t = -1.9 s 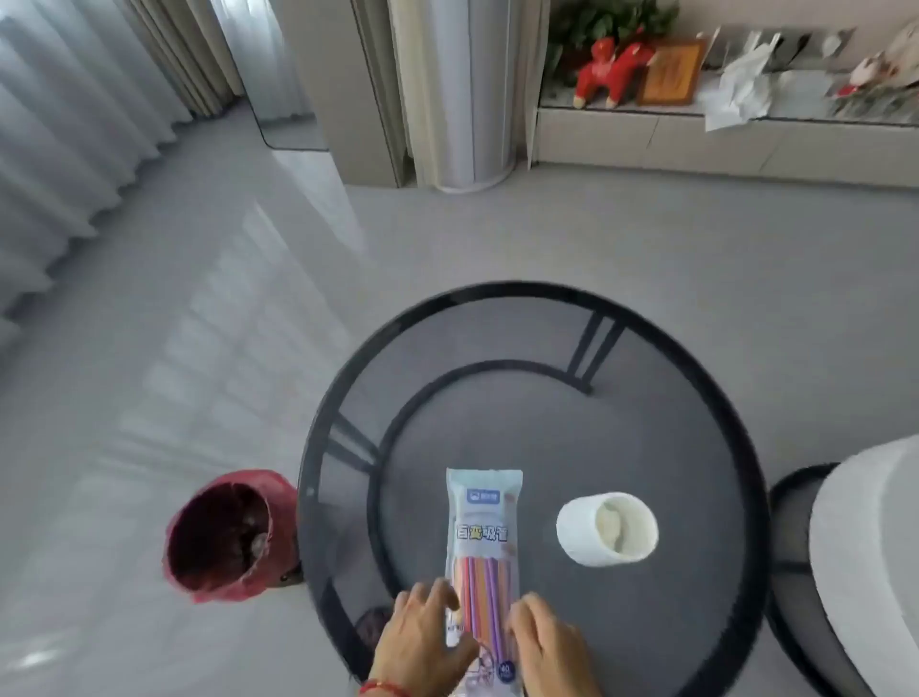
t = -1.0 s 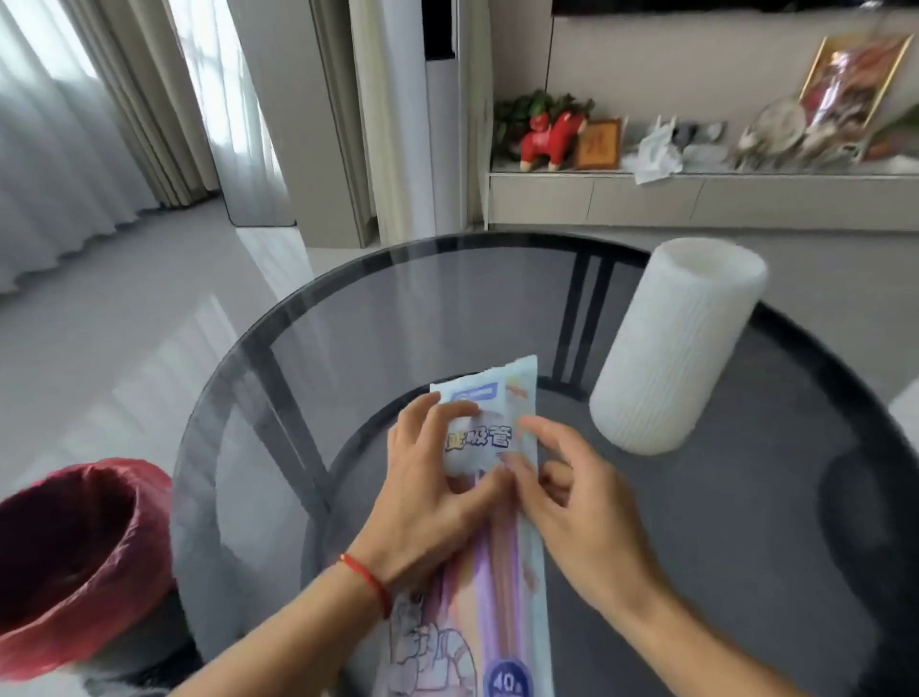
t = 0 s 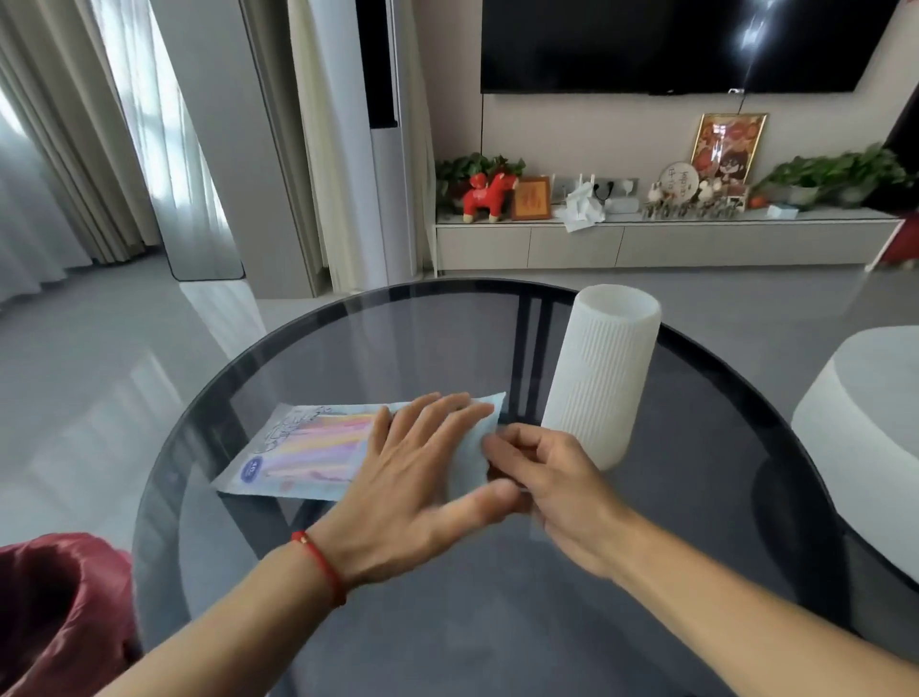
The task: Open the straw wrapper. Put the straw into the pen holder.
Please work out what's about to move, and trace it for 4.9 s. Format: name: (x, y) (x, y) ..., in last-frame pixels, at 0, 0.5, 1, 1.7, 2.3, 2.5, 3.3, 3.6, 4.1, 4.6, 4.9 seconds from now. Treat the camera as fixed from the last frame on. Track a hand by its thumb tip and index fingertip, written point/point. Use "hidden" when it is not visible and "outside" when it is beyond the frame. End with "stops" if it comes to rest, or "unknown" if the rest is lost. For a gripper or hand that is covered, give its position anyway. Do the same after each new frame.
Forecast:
light blue straw packet: (366, 453) (368, 454) (362, 467) (353, 468) (331, 457) (330, 461) (302, 457) (282, 461) (285, 469) (280, 482) (311, 483)
bunch of green, purple and pink straws: hidden hidden hidden hidden hidden (474, 449) (487, 444) (493, 407) (575, 415) (603, 390) (622, 412)
left hand: (513, 491)/(494, 406) (490, 460)/(481, 426) (480, 481)/(458, 496) (489, 503)/(462, 467) (440, 502)/(446, 419) (433, 488)/(435, 418) (410, 473)/(407, 426) (416, 449)/(390, 432) (411, 459)/(401, 437) (397, 465)/(401, 440) (423, 478)/(432, 449)
right hand: (480, 436)/(470, 457) (482, 440)/(473, 462) (481, 474)/(490, 497) (479, 461)/(482, 460) (446, 474)/(434, 464) (486, 451)/(475, 443) (530, 445)/(519, 433) (524, 402)/(510, 420) (543, 399)/(534, 408) (572, 380)/(587, 416) (581, 410)/(586, 448)

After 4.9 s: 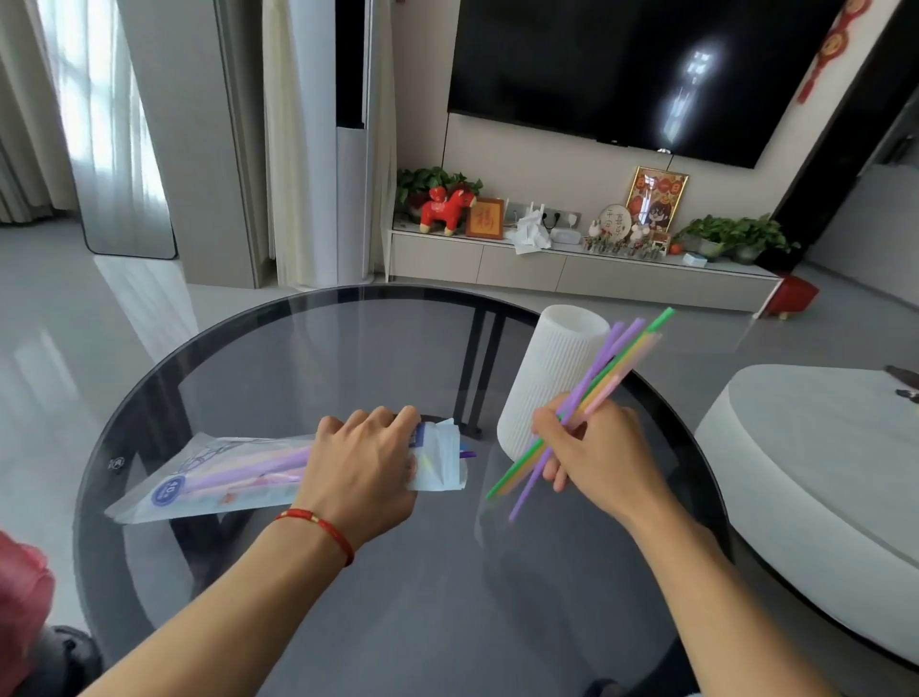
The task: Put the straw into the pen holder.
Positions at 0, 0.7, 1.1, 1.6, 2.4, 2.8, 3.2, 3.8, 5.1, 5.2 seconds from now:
light blue straw packet: (287, 469) (295, 468) (292, 463) (291, 452) (292, 457) (283, 455) (257, 464) (291, 470) (309, 465) (309, 459)
bunch of green, purple and pink straws: (577, 414) (712, 264) (596, 305) (596, 305) (596, 305) (596, 305) (596, 305) (596, 305) hidden hidden
bunch of blue, orange and yellow straws: hidden hidden hidden hidden (468, 450) (497, 431) (606, 407) (563, 419) (580, 304) (580, 304)
left hand: (396, 467)/(406, 441) (397, 476)/(405, 446) (400, 472)/(406, 431) (391, 475)/(406, 422) (393, 482)/(402, 429) (385, 467)/(394, 431) (363, 473)/(376, 437) (400, 486)/(413, 446) (409, 481)/(427, 429) (411, 482)/(428, 420)
right hand: (542, 412)/(544, 444) (644, 272)/(631, 292) (676, 289)/(676, 278) (441, 449)/(434, 416) (458, 440)/(457, 438) (502, 418)/(482, 418) (590, 385)/(581, 400) (531, 415)/(545, 446) (682, 248)/(676, 244) (654, 300)/(628, 309)

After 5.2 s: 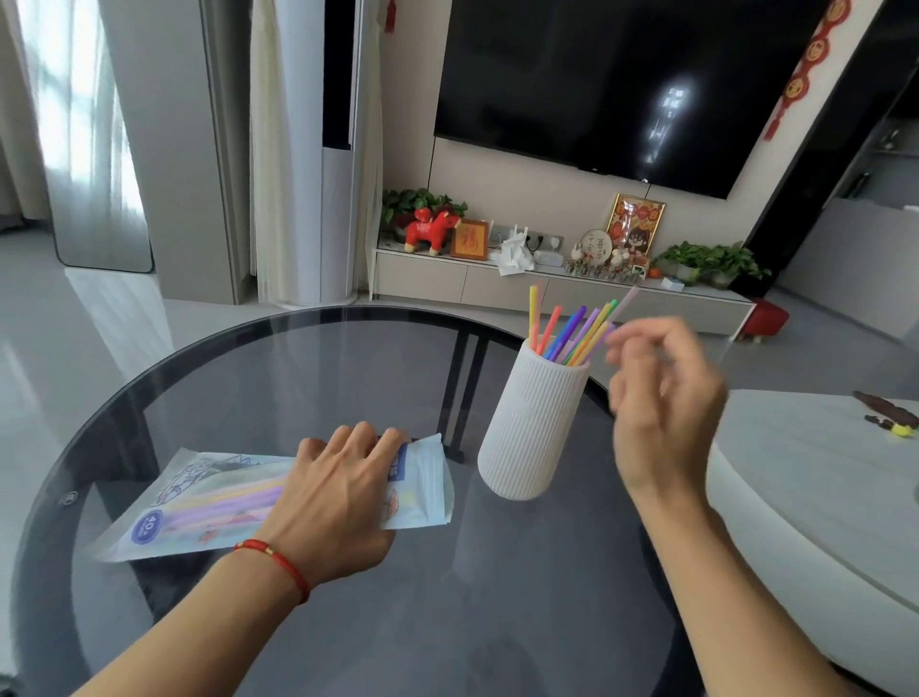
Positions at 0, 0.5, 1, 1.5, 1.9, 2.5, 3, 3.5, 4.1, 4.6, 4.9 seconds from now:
light blue straw packet: (277, 496) (291, 414) (272, 466) (266, 486) (250, 493) (238, 504) (224, 520) (224, 523) (228, 524) stops
bunch of teal, purple and yellow straws: hidden hidden (449, 486) (461, 467) (463, 472) (467, 463) (601, 426) (561, 437) (754, 350) (605, 306) (577, 338)
left hand: (386, 520)/(405, 453) (347, 487)/(421, 442) (334, 512)/(395, 441) (359, 558)/(388, 443) (424, 506)/(414, 467) (410, 489)/(394, 491) (413, 546)/(411, 516) (420, 541)/(417, 516) (429, 532)/(431, 502) (428, 531)/(431, 502) (422, 522)/(422, 493)
right hand: (632, 338)/(606, 346) (446, 464)/(408, 502) (452, 472)/(441, 465) (493, 468)/(487, 453) (523, 457)/(510, 450) (532, 444)/(474, 421) (581, 397)/(566, 425) (528, 437)/(529, 457) (694, 315)/(675, 335) (580, 266)/(593, 308) (613, 259)/(648, 215)

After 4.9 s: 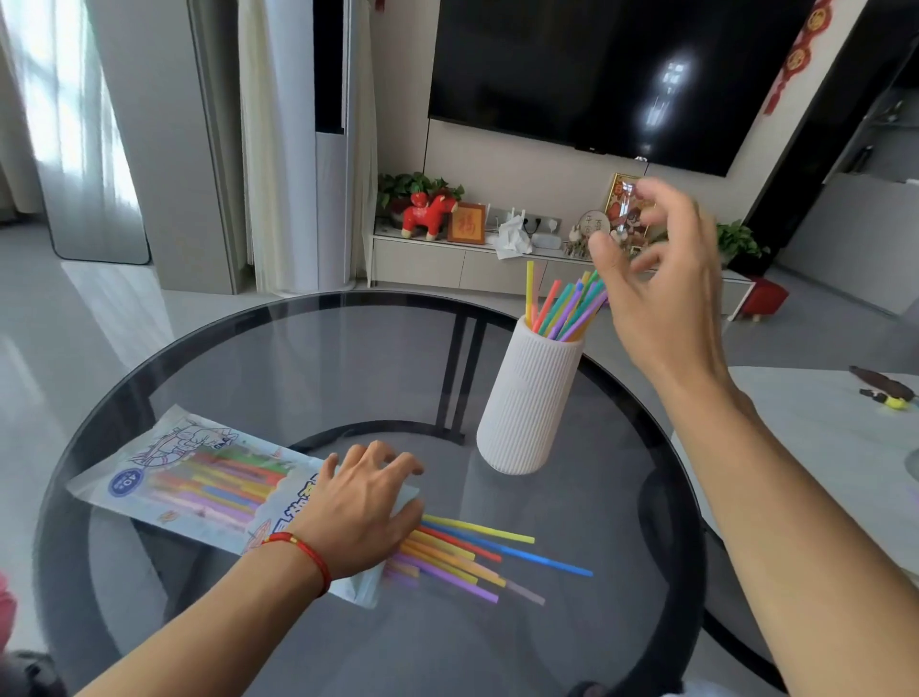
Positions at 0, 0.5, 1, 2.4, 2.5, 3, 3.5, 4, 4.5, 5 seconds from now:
light blue straw packet: (241, 496) (251, 485) (246, 492) (229, 491) (223, 495) (207, 500) stops
bunch of yellow, blue and red straws: hidden (452, 543) (427, 525) (501, 456) (516, 456) (549, 392) (534, 416) (583, 411) (731, 272) (680, 246)
left hand: (423, 494)/(423, 467) (401, 611)/(421, 466) (395, 595)/(430, 467) (419, 490)/(408, 491) (413, 500)/(416, 481) (412, 513)/(433, 460) (413, 515)/(429, 455) (419, 514)/(432, 457) (421, 493)/(431, 440) (422, 494)/(432, 440)
right hand: (603, 232)/(638, 187) (580, 342)/(557, 347) (418, 533)/(439, 516) (458, 435)/(452, 453) (489, 432)/(480, 457) (531, 367)/(539, 399) (505, 411)/(510, 427) (555, 386)/(545, 403) (710, 255)/(693, 262) (665, 236)/(638, 243)

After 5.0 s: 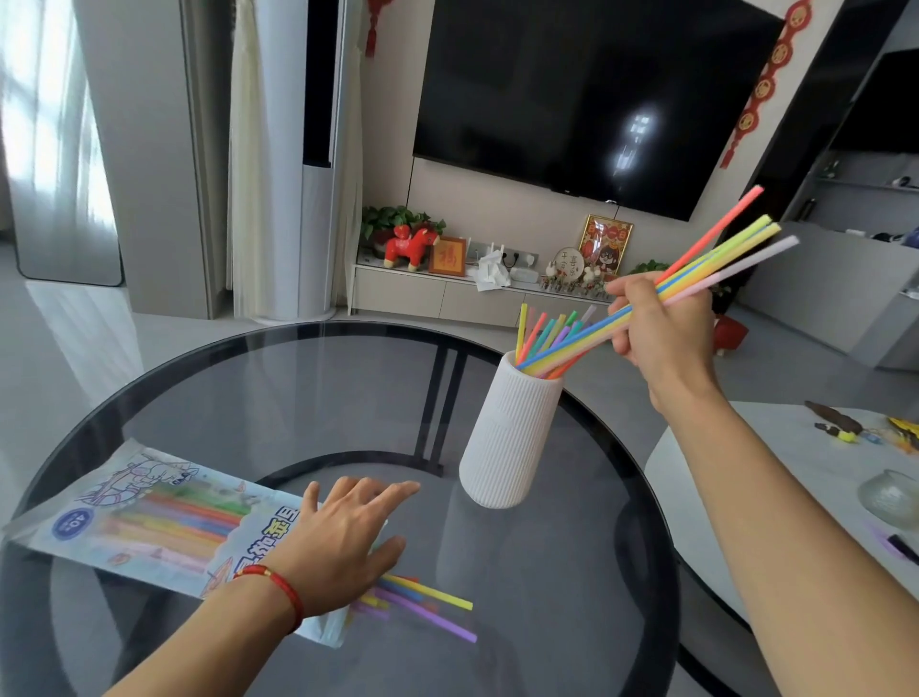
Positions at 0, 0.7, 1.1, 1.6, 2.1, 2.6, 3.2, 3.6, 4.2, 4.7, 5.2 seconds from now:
light blue straw packet: (187, 535) (191, 532) (197, 530) (208, 530) (203, 539) (222, 544) (189, 561) (187, 560) (197, 558) (216, 560) (216, 561)
bunch of yellow, blue and red straws: (649, 299) (549, 360) (549, 360) (549, 360) (549, 360) (549, 360) hidden hidden hidden hidden hidden
bunch of orange, yellow and purple straws: hidden hidden (395, 589) (390, 560) (440, 556) (482, 501) (570, 368) (525, 437) (572, 436) (674, 303) (548, 344)
left hand: (406, 529)/(417, 474) (413, 567)/(418, 479) (362, 657)/(400, 502) (391, 619)/(405, 500) (403, 565)/(390, 550) (435, 532)/(411, 528) (409, 562)/(399, 546) (408, 564)/(403, 545) (435, 549)/(419, 532) (442, 529)/(436, 510) (439, 523)/(435, 497)
right hand: (635, 286)/(612, 291) (555, 307)/(545, 310) (422, 581)/(427, 543) (402, 563)/(411, 559) (467, 551)/(447, 580) (429, 485)/(422, 505) (534, 365)/(526, 410) (492, 434)/(497, 470) (511, 450)/(505, 472) (598, 307)/(577, 327) (558, 277)/(578, 280)

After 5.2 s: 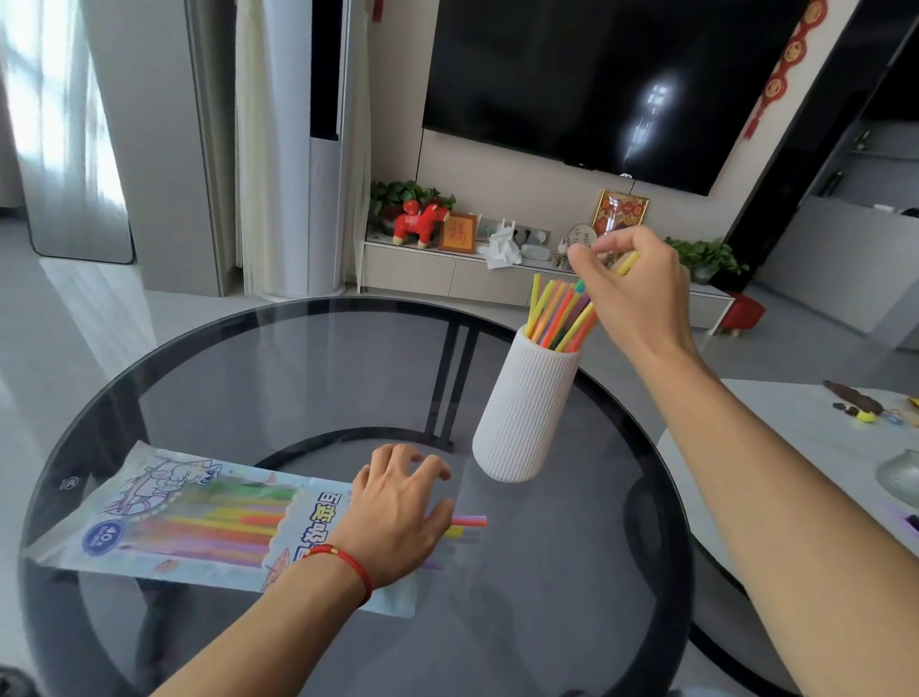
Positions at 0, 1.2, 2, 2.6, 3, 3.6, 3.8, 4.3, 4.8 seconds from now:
light blue straw packet: (234, 527) (256, 511) (239, 523) (234, 525) (214, 528) (228, 532) stops
bunch of purple, yellow and pink straws: hidden (432, 536) (471, 475) (509, 456) (620, 387) (598, 401) (709, 350) (620, 257) (552, 320)
left hand: (453, 494)/(448, 469) (381, 583)/(417, 480) (423, 540)/(417, 458) (434, 502)/(416, 507) (418, 536)/(419, 505) (446, 535)/(452, 498) (443, 496)/(454, 460) (443, 498)/(459, 458) (436, 497)/(452, 454)
right hand: (578, 244)/(598, 249) (425, 499)/(425, 521) (524, 460)/(508, 460) (494, 442)/(467, 452) (567, 382)/(548, 414) (539, 407)/(522, 440) (642, 327)/(606, 348) (564, 283)/(575, 324) (563, 262)/(564, 231)

